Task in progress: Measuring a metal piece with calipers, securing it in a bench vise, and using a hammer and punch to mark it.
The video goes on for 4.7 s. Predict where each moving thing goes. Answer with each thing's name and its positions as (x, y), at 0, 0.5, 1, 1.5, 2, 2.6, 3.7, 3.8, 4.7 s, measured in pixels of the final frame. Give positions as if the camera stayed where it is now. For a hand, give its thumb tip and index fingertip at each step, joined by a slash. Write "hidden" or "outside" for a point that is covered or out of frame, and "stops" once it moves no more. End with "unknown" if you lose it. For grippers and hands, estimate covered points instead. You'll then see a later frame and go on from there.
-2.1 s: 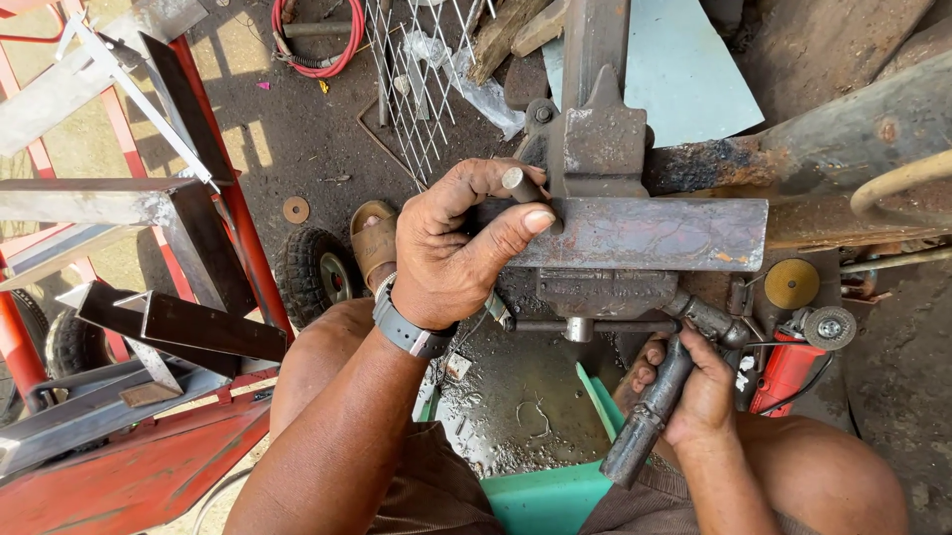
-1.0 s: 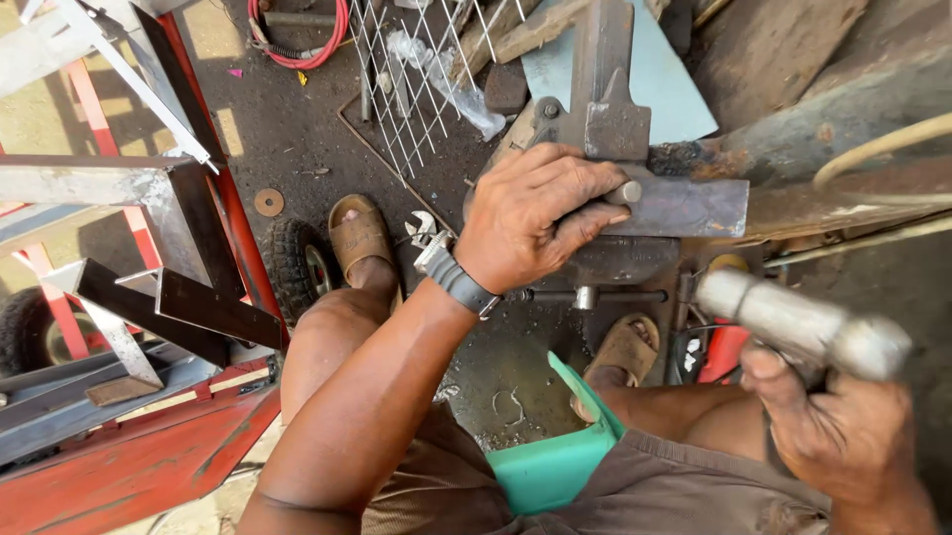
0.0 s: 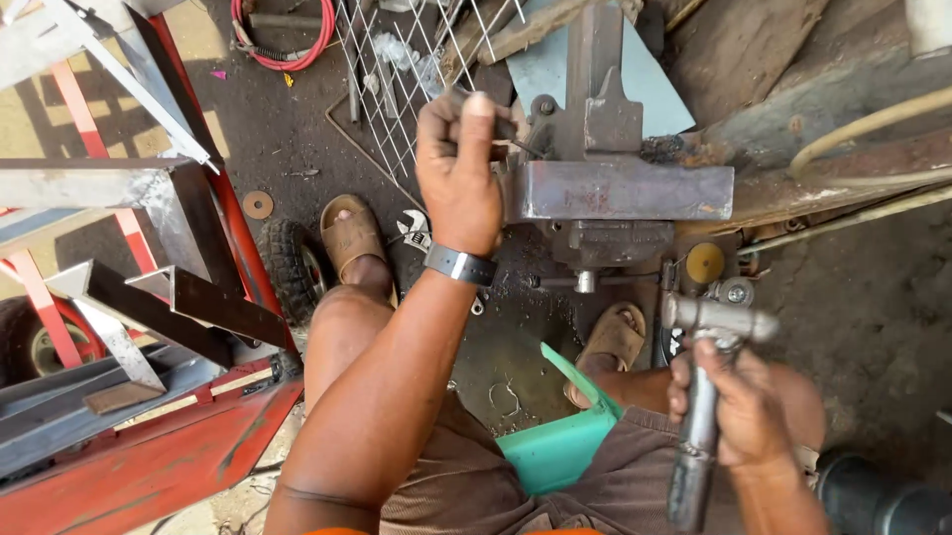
steel center punch: (483, 119) (461, 141) (374, 122) (383, 120) (386, 110) (390, 98) (508, 140) (516, 144) hidden
metal ball-peen hammer: (704, 386) (702, 356) (560, 392) (597, 392) (547, 305) (560, 325) (565, 349) stops
bench vise handle: (595, 279) (595, 279) (595, 279) (595, 279) (595, 279) (595, 279) (594, 282) (595, 282) (627, 304)
left hand: (485, 112)/(481, 115) (465, 134)/(468, 151) (374, 114)/(367, 102) (401, 106)/(373, 78) (359, 84)/(368, 81) (399, 84)/(408, 86) (536, 125)/(535, 131) (540, 126)/(542, 135) (555, 131)/(535, 179)
right hand: (701, 350)/(696, 353) (681, 379)/(685, 338) (554, 429)/(552, 351) (609, 441)/(612, 383) (559, 329)/(554, 299) (575, 354)/(577, 336) (673, 264)/(653, 268) (654, 278)/(655, 288) (668, 311)/(696, 306)

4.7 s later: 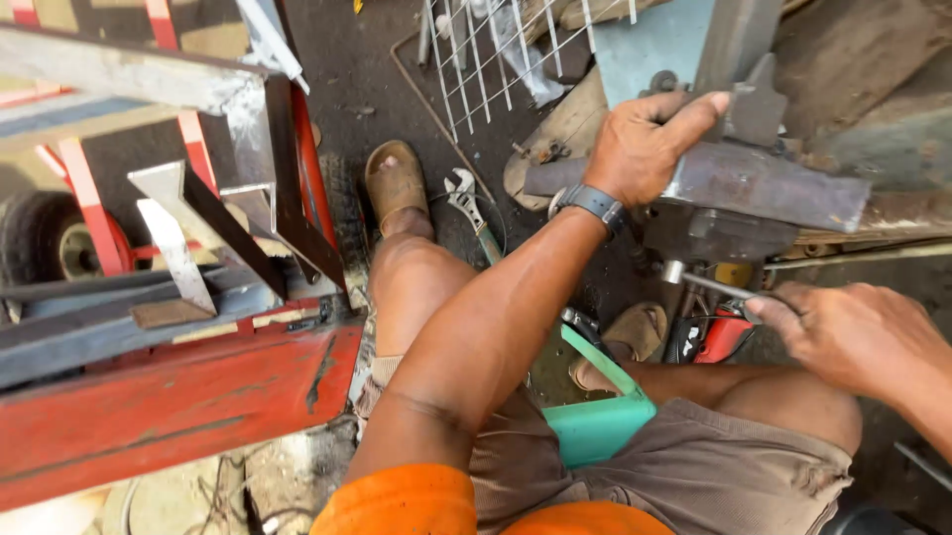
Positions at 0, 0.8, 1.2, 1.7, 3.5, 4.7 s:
steel center punch: hidden hidden (585, 65) hidden hidden (575, 45)
welded angle-iron piece: (736, 181) (687, 168) (658, 165) (640, 165) (645, 159) (652, 176)
bench vise handle: (729, 290) (733, 276) (698, 278) (639, 256) (705, 259) (699, 272)
left hand: (719, 98)/(671, 146) (657, 81)/(604, 124) (611, 72)/(575, 113) (593, 72)/(557, 114) (613, 72)/(560, 110) (603, 57)/(597, 75)
right hand: (750, 303)/(770, 303) (717, 280)/(759, 247) (696, 276)/(729, 268) (670, 271)/(615, 245) (758, 219)/(746, 224) (603, 333)/(610, 336)

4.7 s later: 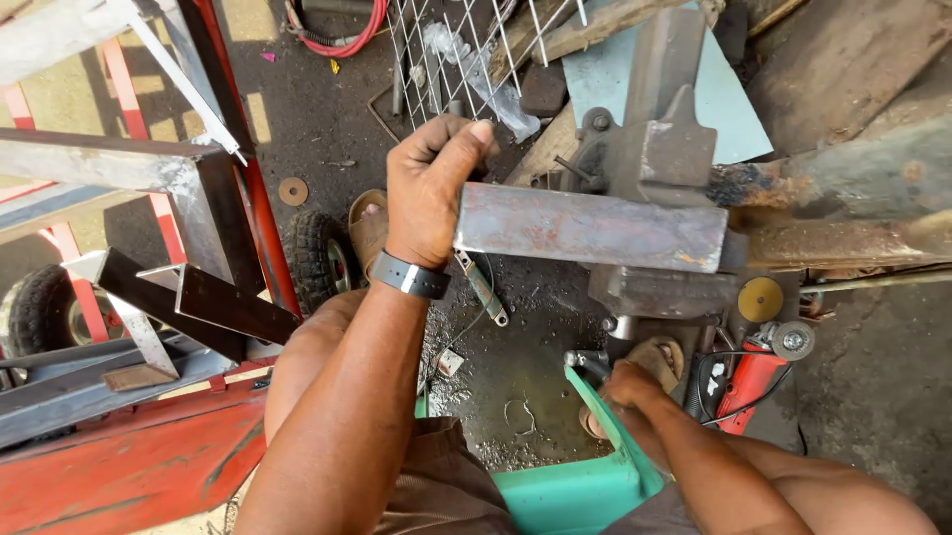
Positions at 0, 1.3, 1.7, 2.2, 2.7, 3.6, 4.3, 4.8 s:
steel center punch: (455, 111) (642, 158) (656, 169) (652, 184) (653, 195) stops
left hand: (484, 120)/(489, 136) (659, 188)/(631, 171) (673, 194)/(639, 178) (669, 204)/(639, 201) (666, 209)/(642, 203) (677, 214)/(654, 217) (672, 217)/(646, 217) (667, 217)/(644, 212)
right hand: (603, 377)/(614, 379) (584, 358)/(592, 365) (569, 365)/(582, 371) (573, 354)/(580, 357) (567, 352)/(573, 357) stops

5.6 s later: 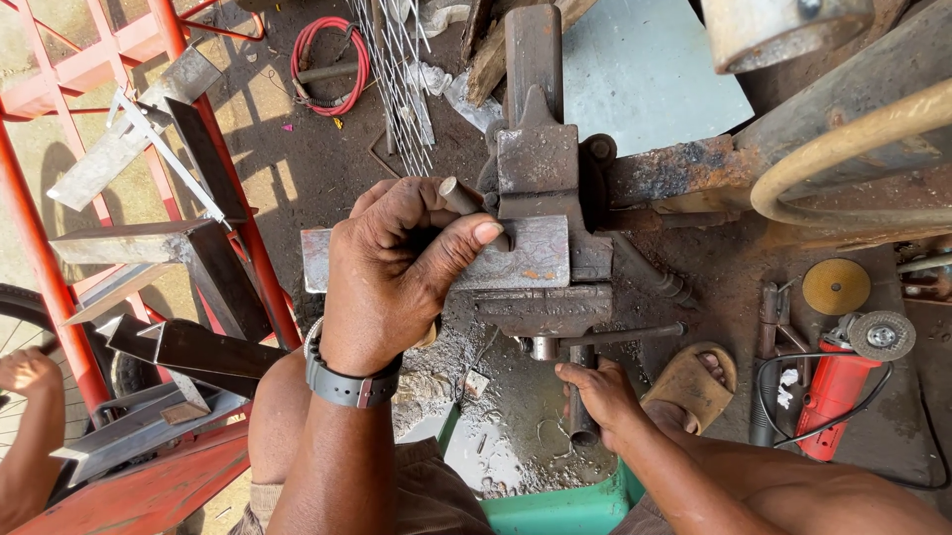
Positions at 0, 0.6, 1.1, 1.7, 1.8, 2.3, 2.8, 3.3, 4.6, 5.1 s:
metal ball-peen hammer: (583, 386) (582, 386) (582, 383) (582, 385) (582, 385) (581, 385) (581, 385) (581, 386) (606, 380) (603, 381)
right hand: (558, 369)/(568, 375) (559, 369)/(568, 375) (558, 368)/(567, 375) (557, 369)/(569, 374) (557, 369)/(569, 374) (557, 369)/(567, 374) (556, 368)/(568, 375) (557, 368)/(570, 374) (583, 374)/(584, 382) (582, 372)/(585, 377)

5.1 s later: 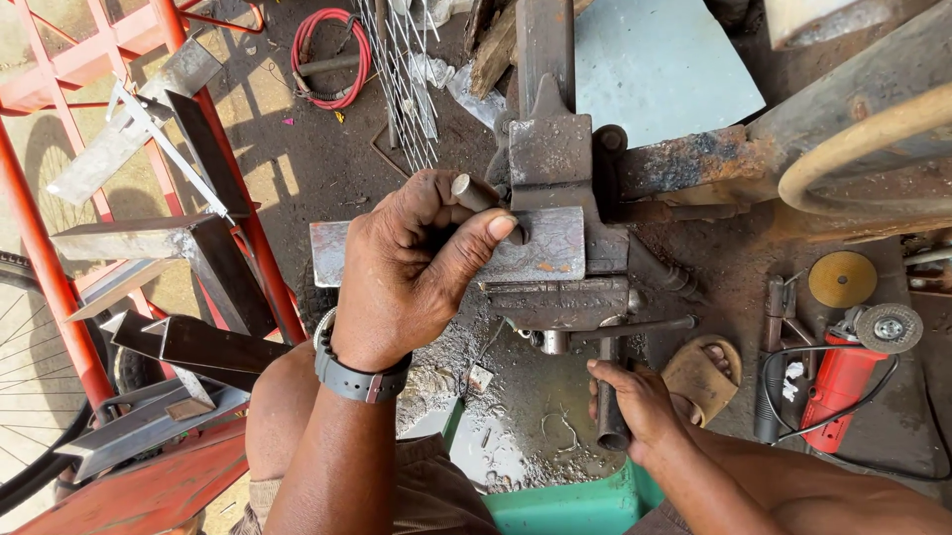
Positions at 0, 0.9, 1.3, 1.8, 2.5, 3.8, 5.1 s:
steel center punch: (486, 205) (486, 204) (488, 204) (490, 207) (438, 218) (484, 299) (488, 292)
left hand: (506, 218)/(491, 223) (504, 218)/(487, 221) (506, 218)/(485, 221) (508, 219)/(490, 222) (455, 227)/(439, 214) (500, 308)/(479, 290) (502, 305)/(482, 284)

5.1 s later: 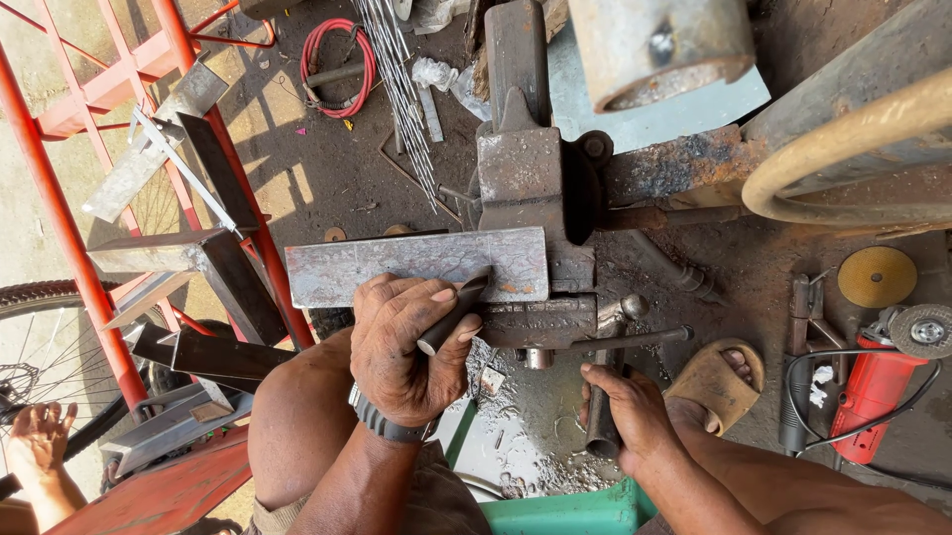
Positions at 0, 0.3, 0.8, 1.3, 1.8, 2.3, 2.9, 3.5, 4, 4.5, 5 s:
steel center punch: (457, 312) (458, 310) (459, 255) (475, 236) (469, 230) (506, 227) (525, 232) (408, 213) (338, 250) (363, 248) (437, 244)
metal ball-peen hammer: (605, 379) (605, 380) (609, 373) (617, 375) (764, 501) (746, 392) outside (794, 458) (756, 424) (767, 424) (754, 423)
left hand: (471, 324)/(450, 304) (472, 320)/(453, 299) (479, 274)/(466, 251) (497, 264)/(474, 242) (488, 263)/(472, 226) (504, 266)/(496, 220) (516, 264)/(512, 218) (421, 249)/(428, 206) (350, 259)/(338, 237) (361, 253)/(359, 238) (461, 254)/(428, 251)
right hand: (584, 368)/(584, 373) (584, 369)/(585, 373) (588, 364)/(590, 371) (594, 367)/(597, 373) outside/(711, 504) (689, 465)/(810, 295) outside (751, 491)/(810, 382) (757, 410)/(754, 397) (769, 399)/(750, 384) (755, 396)/(730, 380)

